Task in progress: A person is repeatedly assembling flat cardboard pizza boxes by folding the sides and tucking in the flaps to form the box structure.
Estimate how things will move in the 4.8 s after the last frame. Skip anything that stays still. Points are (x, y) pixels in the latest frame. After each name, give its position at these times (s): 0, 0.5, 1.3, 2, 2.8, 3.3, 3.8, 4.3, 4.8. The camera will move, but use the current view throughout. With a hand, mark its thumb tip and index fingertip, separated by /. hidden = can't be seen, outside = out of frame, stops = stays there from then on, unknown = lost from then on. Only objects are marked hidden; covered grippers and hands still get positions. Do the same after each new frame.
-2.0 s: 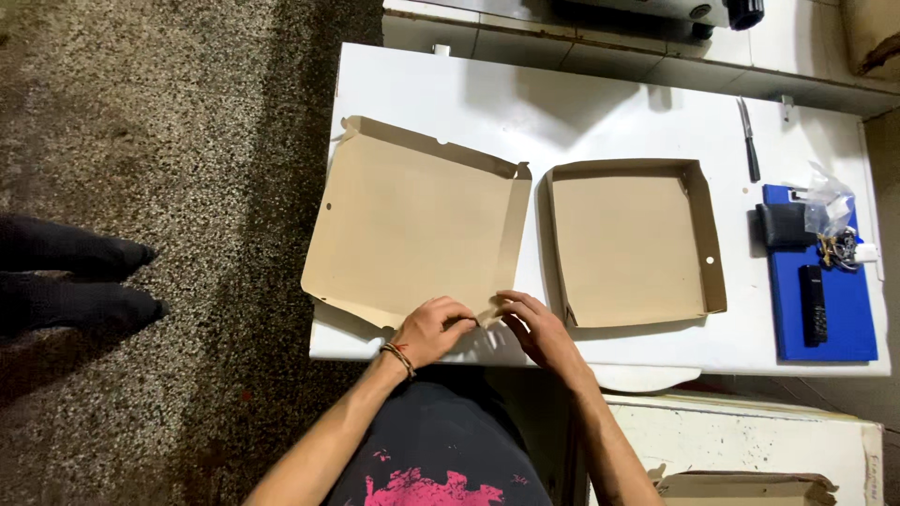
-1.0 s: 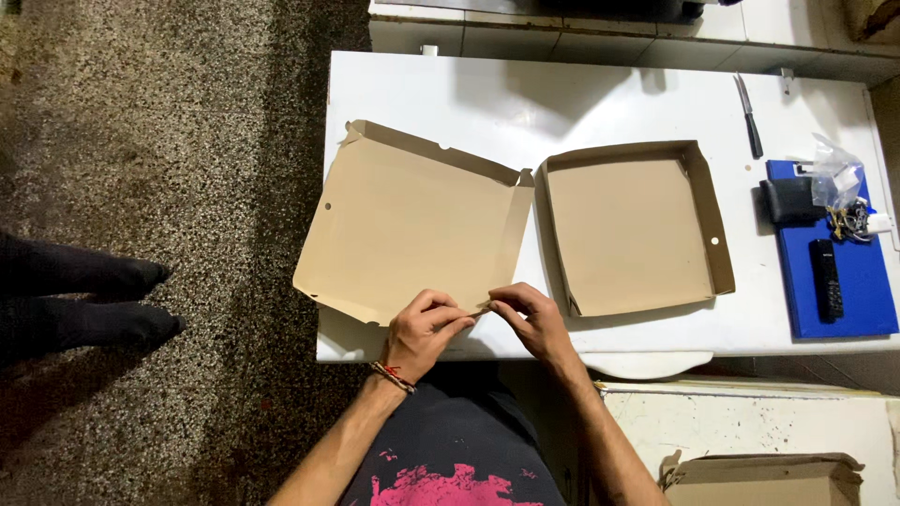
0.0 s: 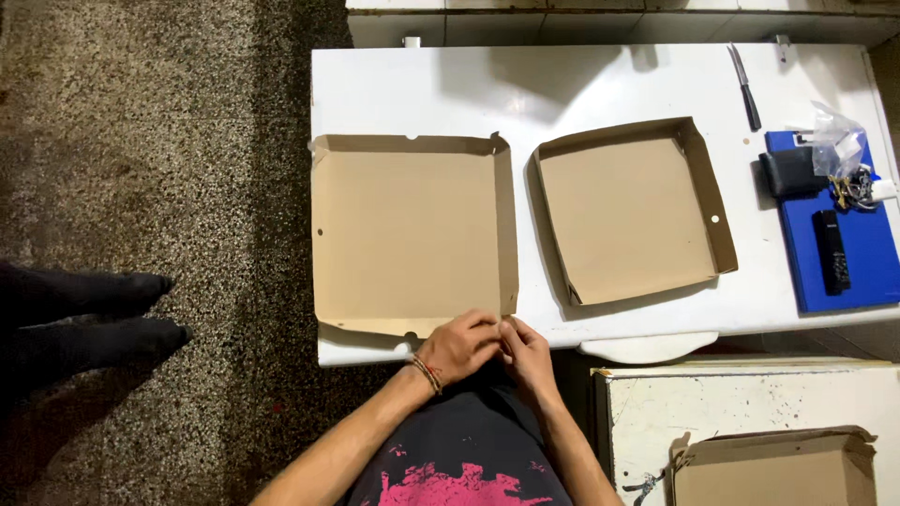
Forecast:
brown cardboard pizza box lid: (413, 235) (409, 237) (406, 235) (408, 237) (403, 238) (413, 271) (408, 283) (401, 292) (403, 294)
left hand: (495, 340)/(494, 333) (517, 282)/(512, 280) (514, 288)/(499, 287) (515, 295)/(506, 297) (395, 216)/(396, 204) (330, 231)/(311, 211) (326, 230)/(331, 213) (322, 234)/(328, 222) (321, 236)/(330, 229)
right hand: (502, 326)/(497, 325) (508, 320)/(516, 314) (510, 315)/(515, 309) (514, 312)/(517, 315) (503, 282)/(523, 280) (500, 297)/(522, 279) (353, 188)/(336, 169) (332, 199)/(325, 197) (337, 208)/(338, 209)

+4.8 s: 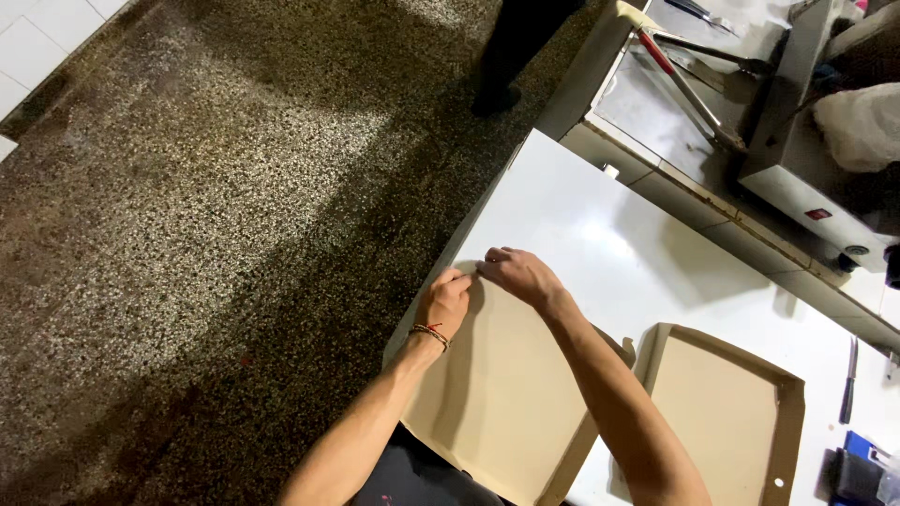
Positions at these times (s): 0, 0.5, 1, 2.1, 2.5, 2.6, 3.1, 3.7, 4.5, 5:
brown cardboard pizza box lid: (509, 391) (517, 386) (513, 388) (517, 380) (512, 378) (513, 376) (514, 375) (485, 357) (638, 301) (607, 386)
brown cardboard pizza box base: (717, 426) (717, 426) (717, 426) (717, 426) (717, 426) (717, 426) (720, 436) (652, 410) (602, 411) hidden
left hand: (462, 289)/(473, 287) (510, 291)/(515, 283) (617, 349)/(617, 347) (602, 334)/(605, 334) (605, 331)/(607, 330) (602, 327)/(604, 326) (477, 309)/(458, 266) (402, 298)/(401, 299) (435, 234)/(436, 213) (543, 322)/(546, 300)
right hand: (488, 273)/(489, 275) (600, 335)/(599, 309) (635, 368)/(641, 350) (622, 353)/(618, 343) (619, 352)/(615, 342) (622, 355)/(619, 343) (631, 437)/(656, 424) (562, 398)/(570, 380) (621, 349)/(589, 337) (708, 445)/(703, 423)

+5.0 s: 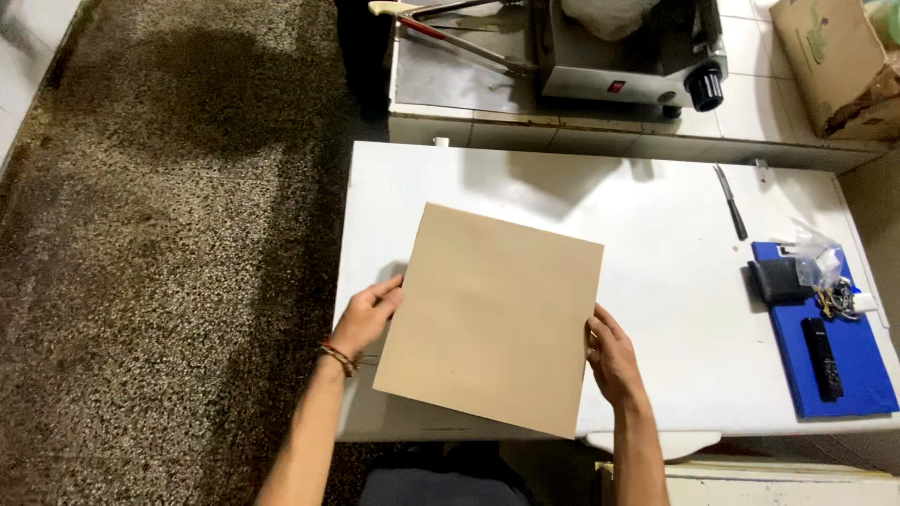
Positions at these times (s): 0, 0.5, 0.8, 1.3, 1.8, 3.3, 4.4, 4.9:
left hand: (402, 295)/(402, 276) (427, 299)/(410, 281) (423, 314)/(406, 321) (419, 355)/(397, 354) (424, 371)/(399, 362) (424, 375)/(403, 373) (442, 241)/(422, 246) (438, 244)/(419, 242)
right hand: (590, 318)/(587, 303) (583, 311)/(588, 302) (573, 338)/(581, 350) (573, 372)/(574, 376) (579, 377)/(577, 377) (581, 367)/(580, 369) (570, 234)/(572, 240) (555, 234)/(560, 245)

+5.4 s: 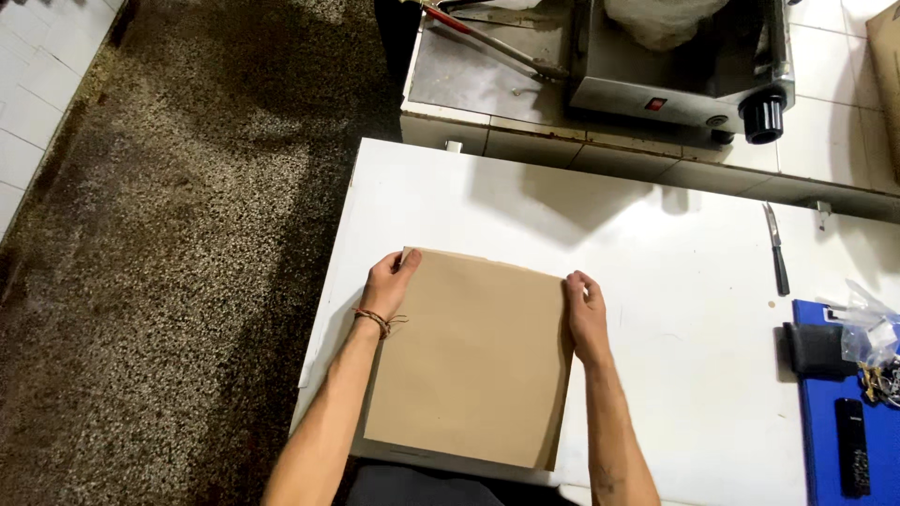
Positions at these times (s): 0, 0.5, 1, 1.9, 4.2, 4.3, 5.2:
brown cardboard pizza box lid: (472, 358) (498, 336) (539, 348) outside outside stops
left hand: (418, 254)/(410, 260) (429, 305)/(415, 310) (443, 359)/(427, 378) outside outside outside outside
right hand: (572, 276)/(579, 281) (591, 354)/(578, 368) (630, 423)/(610, 406) outside outside outside outside

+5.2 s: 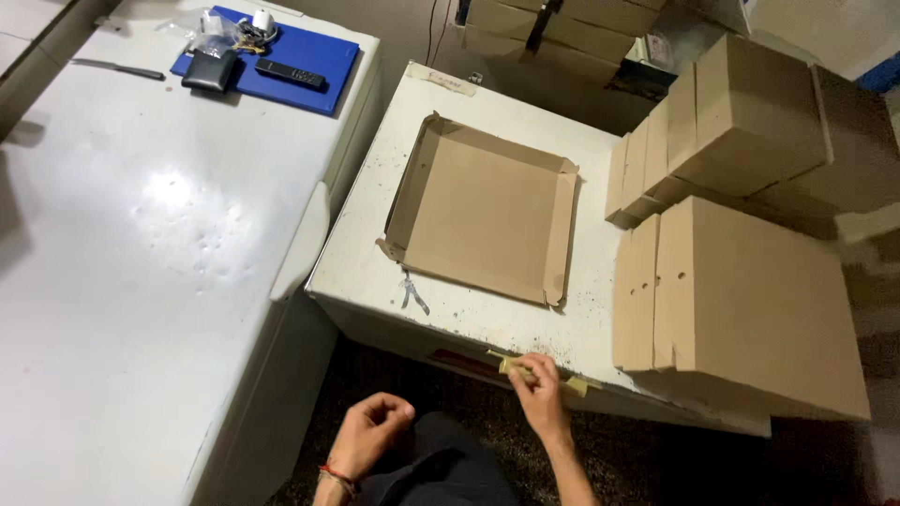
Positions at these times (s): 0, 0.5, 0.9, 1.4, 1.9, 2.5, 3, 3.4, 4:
brown cardboard pizza box blank: (484, 214) (484, 214) (489, 207) (510, 215) (504, 205) (542, 203) (484, 201) (330, 239) (152, 370)
left hand: (411, 409)/(410, 414) (439, 283)/(430, 291) (419, 223)/(399, 209) (422, 242)/(428, 233) (418, 228)/(414, 240) (435, 224)/(435, 223) (388, 249)/(383, 248) (264, 351)/(256, 350) (117, 492)/(101, 500)
right hand: (512, 372)/(513, 367) (540, 262)/(563, 264) (543, 259)/(570, 253) (569, 260)/(588, 262) (572, 244)/(581, 252) (601, 254)/(604, 253) (549, 243)/(573, 244) (415, 228)/(411, 223) (244, 292)/(241, 272)

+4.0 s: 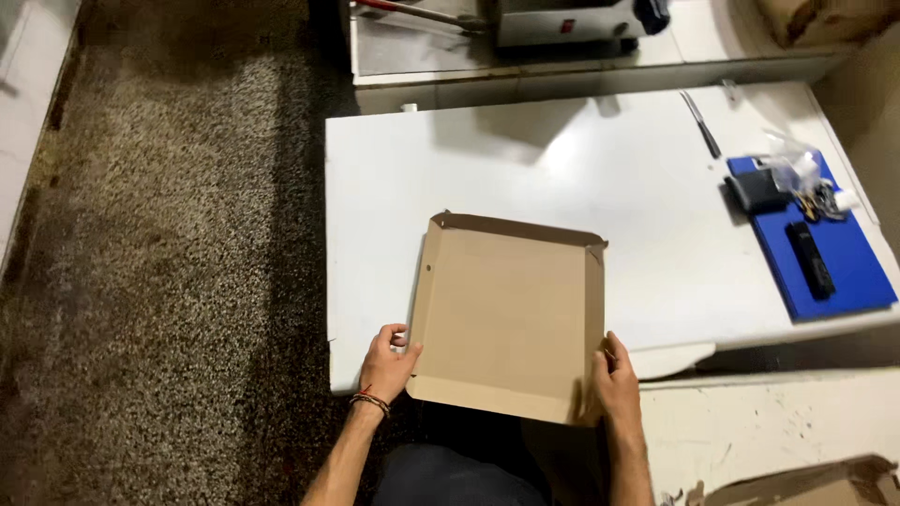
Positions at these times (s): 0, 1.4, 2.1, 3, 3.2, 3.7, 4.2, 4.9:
brown cardboard pizza box blank: (508, 318) (474, 292) (479, 279) (465, 274) (475, 284) (468, 295) stops
left hand: (419, 344)/(407, 331) (381, 223)/(384, 215) (391, 221)/(394, 223) (396, 206)/(392, 196) (455, 199)/(453, 188) (505, 191)/(518, 184) (501, 188)/(508, 186) (510, 184)/(507, 189)
right hand: (599, 353)/(608, 333) (422, 230)/(408, 200) (408, 220)/(402, 216) (488, 208)/(490, 194) (531, 207)/(548, 192) (524, 209)/(519, 196) (523, 214)/(515, 200) (529, 205)/(529, 197)

